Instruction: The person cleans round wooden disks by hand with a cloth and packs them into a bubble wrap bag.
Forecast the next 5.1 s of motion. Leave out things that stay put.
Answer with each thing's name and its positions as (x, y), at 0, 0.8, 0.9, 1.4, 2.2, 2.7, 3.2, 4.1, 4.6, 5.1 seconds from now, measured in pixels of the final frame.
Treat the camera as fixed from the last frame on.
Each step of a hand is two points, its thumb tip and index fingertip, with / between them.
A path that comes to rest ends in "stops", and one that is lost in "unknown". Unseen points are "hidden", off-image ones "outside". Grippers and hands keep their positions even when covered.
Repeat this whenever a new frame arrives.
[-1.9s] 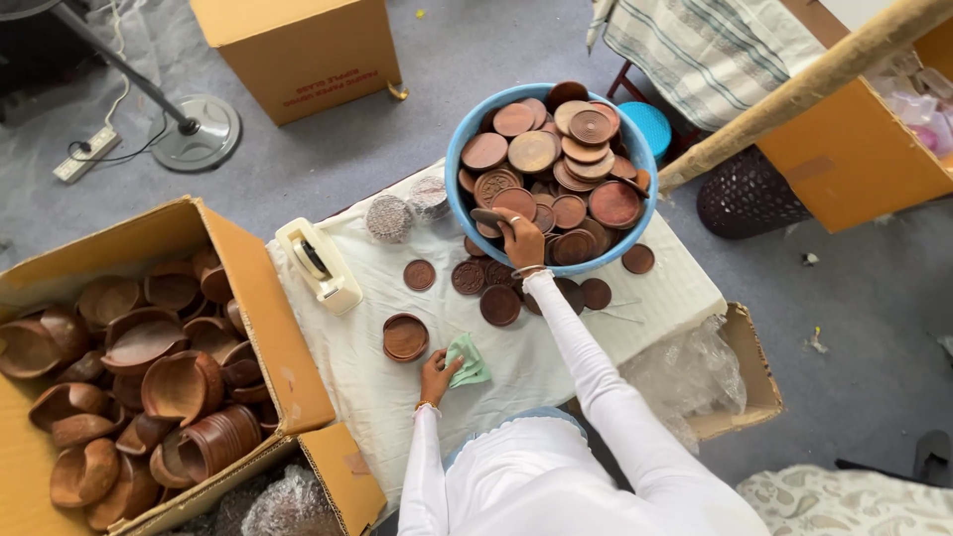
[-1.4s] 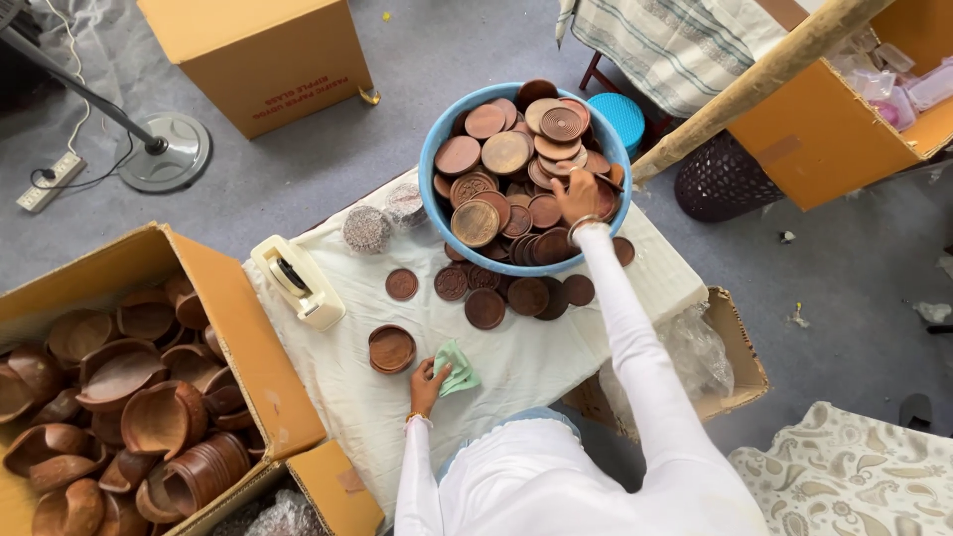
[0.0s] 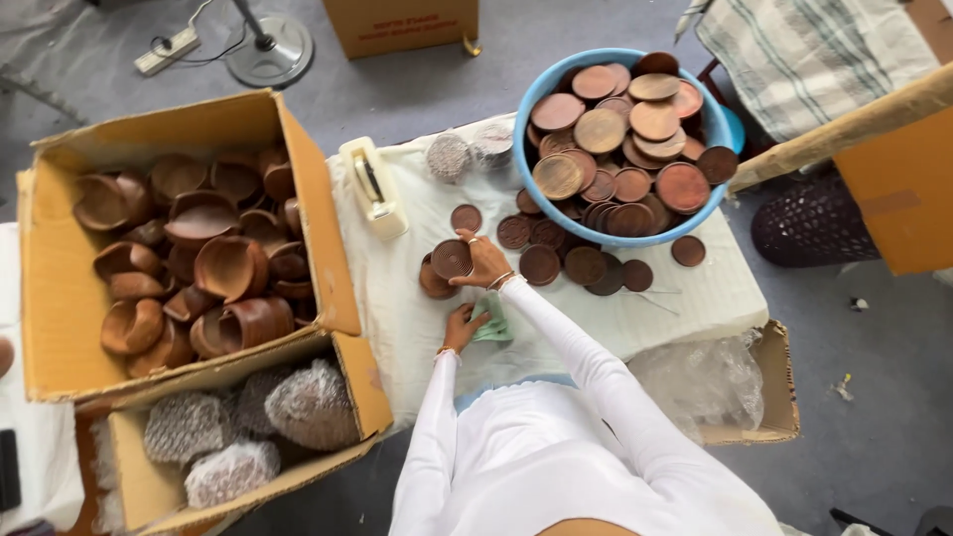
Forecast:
dark carved wooden disk: hidden hidden hidden hidden hidden (602, 89) (462, 259) (450, 275) stops
brown ringed wooden disk: (451, 259) (485, 239) (522, 219) (606, 167) (614, 175) stops
right hand: (451, 281)/(459, 230) (480, 260)/(496, 217) (510, 243)/(534, 204) (610, 167)/(623, 151) (589, 119)/(606, 98) (596, 97)/(605, 91) (478, 251)/(479, 244) (460, 273)/(478, 266) (454, 276)/(477, 269) (447, 277)/(424, 270)

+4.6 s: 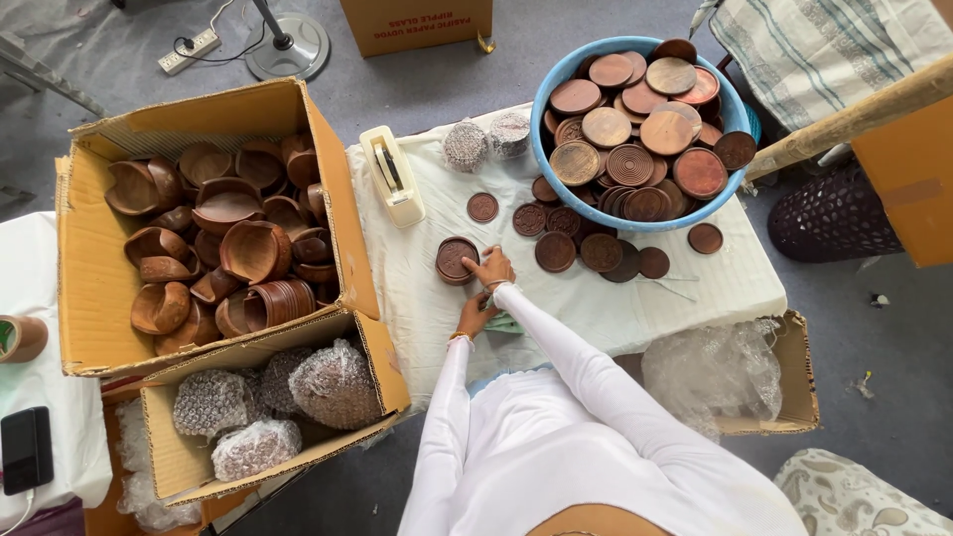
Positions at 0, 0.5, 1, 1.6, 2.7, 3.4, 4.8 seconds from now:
green cloth: (503, 320) (502, 314) (511, 314) (501, 303) (431, 294) (455, 299) (473, 290)
dark carved wooden disk: (456, 258) (454, 259) (453, 238) (464, 294) (449, 275) (467, 285) (472, 300)
left hand: (502, 305)/(495, 291) (503, 305)/(494, 294) (509, 311)/(500, 296) (447, 280)/(467, 266) (430, 271)/(456, 253) (447, 271)/(465, 265) (453, 281)/(476, 272)
right hand: (460, 261)/(484, 255) (454, 263)/(431, 255) (459, 266)/(442, 224) (492, 310)/(493, 270) (435, 309)/(420, 289) (465, 308)/(446, 282) (469, 298)/(471, 267)

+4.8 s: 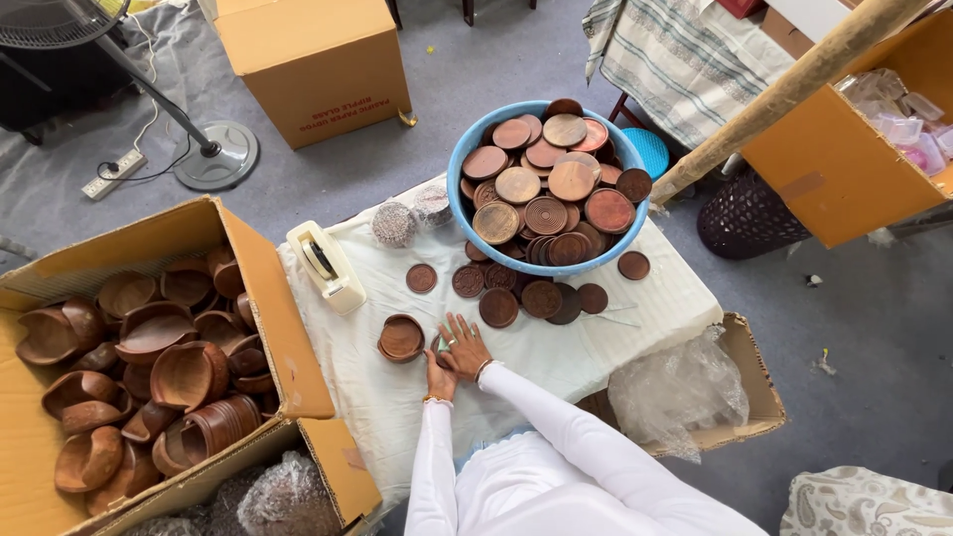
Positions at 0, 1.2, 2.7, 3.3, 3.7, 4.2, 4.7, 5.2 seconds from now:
green cloth: (444, 345) (430, 353) (449, 368) (450, 352) (433, 366) (439, 330) (436, 339) (422, 310)
dark carved wooden disk: (445, 356) (437, 358) (444, 350) (441, 348) (442, 346) (436, 331) (437, 337) (422, 322)
left hand: (423, 341)/(444, 327) (417, 343)/(438, 330) (405, 345)/(441, 334) (417, 336)/(442, 331) (406, 341)/(434, 334) (403, 326)/(436, 309) (410, 326)/(436, 311) (393, 317)/(424, 295)
right hand: (441, 355)/(438, 323) (436, 361)/(421, 330) (457, 368)/(432, 351) (460, 364)/(435, 345) (436, 372)/(417, 353) (448, 339)/(435, 313) (439, 337)/(429, 312) (427, 313)/(416, 284)

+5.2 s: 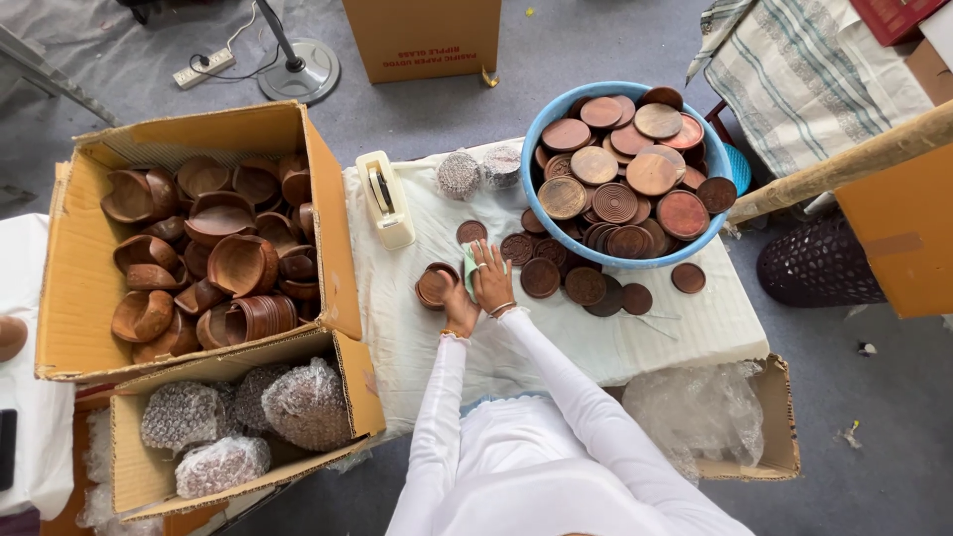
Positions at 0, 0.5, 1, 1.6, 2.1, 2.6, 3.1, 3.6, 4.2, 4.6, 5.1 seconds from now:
green cloth: (471, 270) (467, 260) (466, 266) (455, 279) (486, 262) (451, 284) (489, 270) (467, 277) (505, 262) (503, 277) (495, 278)
dark carved wooden disk: (467, 281) (457, 260) hidden hidden (478, 277) (477, 274) (476, 272) (479, 260) (483, 247) (496, 287) (478, 285)
left hand: (441, 269)/(474, 256) (428, 268)/(458, 249) (465, 271)/(471, 260) (478, 294)/(468, 268) (490, 295)/(488, 270) (475, 295)/(476, 273) (476, 290)/(473, 270) (478, 291)/(478, 269) (487, 256)/(470, 246) (496, 294)/(486, 269) (478, 283)/(459, 258)
right hand: (474, 273)/(471, 242) (469, 266)/(468, 236) (469, 273)/(457, 245) (467, 279)/(448, 262) (491, 262)/(483, 241) (464, 283)/(437, 266) (493, 271)/(496, 243) (481, 282)/(457, 261) (502, 269)/(516, 241) (505, 285)/(495, 259) (495, 296)/(477, 257)

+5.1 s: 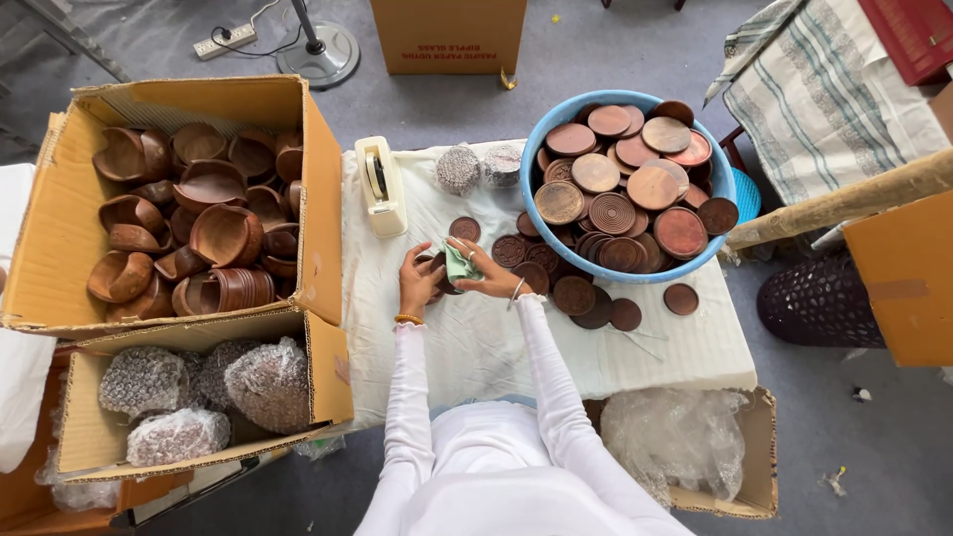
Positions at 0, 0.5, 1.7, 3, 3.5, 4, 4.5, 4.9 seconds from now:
green cloth: (460, 265) (465, 275) (477, 279) (467, 282) (458, 274) (472, 287) (449, 280) (461, 285)
dark carved wooden disk: (447, 272) (453, 263) (464, 284) (461, 291) (446, 263) (462, 295) (436, 268) (451, 292)
left hand: (447, 271)/(432, 245) (449, 265)/(437, 253) (461, 282)/(457, 268) (455, 280)/(461, 281) (446, 260)/(444, 257) (463, 281)/(463, 296) (434, 259)/(434, 262) (451, 273)/(452, 271)
right hand: (458, 283)/(445, 243) (474, 274)/(477, 248) (482, 271)/(471, 258) (468, 272)/(457, 265) (447, 287)/(465, 253) (475, 261)/(458, 276) (443, 288)/(452, 260) (470, 271)/(459, 265)

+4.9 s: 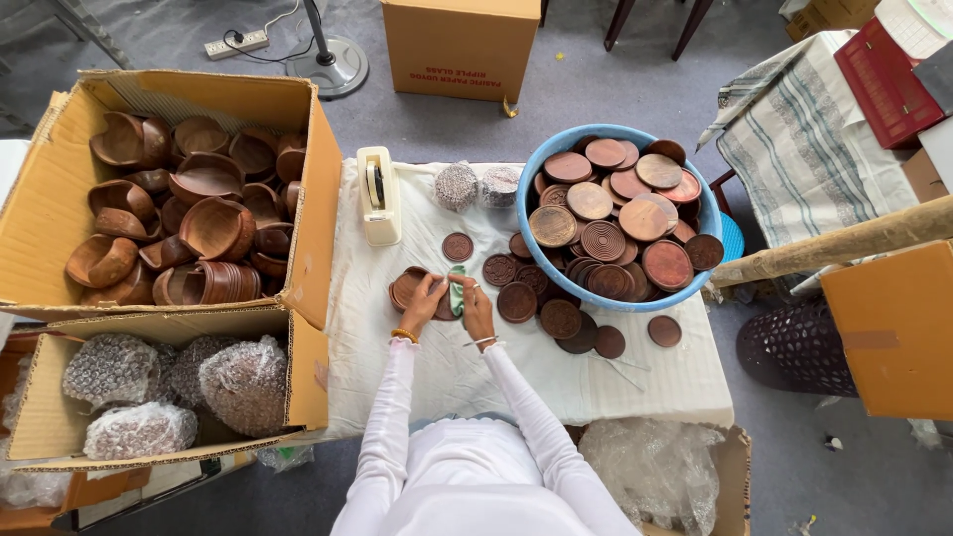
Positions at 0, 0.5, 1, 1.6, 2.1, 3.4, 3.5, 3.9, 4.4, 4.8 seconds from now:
green cloth: (456, 292) (445, 285) (456, 297) (459, 286) (450, 288) (452, 277) (448, 280) (452, 285) (448, 287) (434, 282)
dark carved wooden disk: (444, 299) (435, 279) (453, 315) (443, 292) (441, 272) (437, 281) (433, 273) (443, 297) (436, 290) (428, 258)
left hand: (446, 280)/(447, 279) (428, 272)/(424, 268) (458, 316)/(458, 289) (453, 293)/(453, 287) (429, 270)/(439, 270) (433, 284)/(440, 282) (430, 278)/(437, 275) (440, 289)/(443, 287) (436, 281)/(442, 280) (419, 266)/(425, 264)
right hand: (467, 279)/(455, 273) (442, 288)/(447, 266) (462, 278)/(446, 289) (462, 279)/(450, 271) (445, 293)/(453, 263) (456, 273)/(467, 256) (450, 280)/(460, 265) (458, 275)/(460, 261) (456, 264)/(440, 263) (440, 281)/(442, 258)

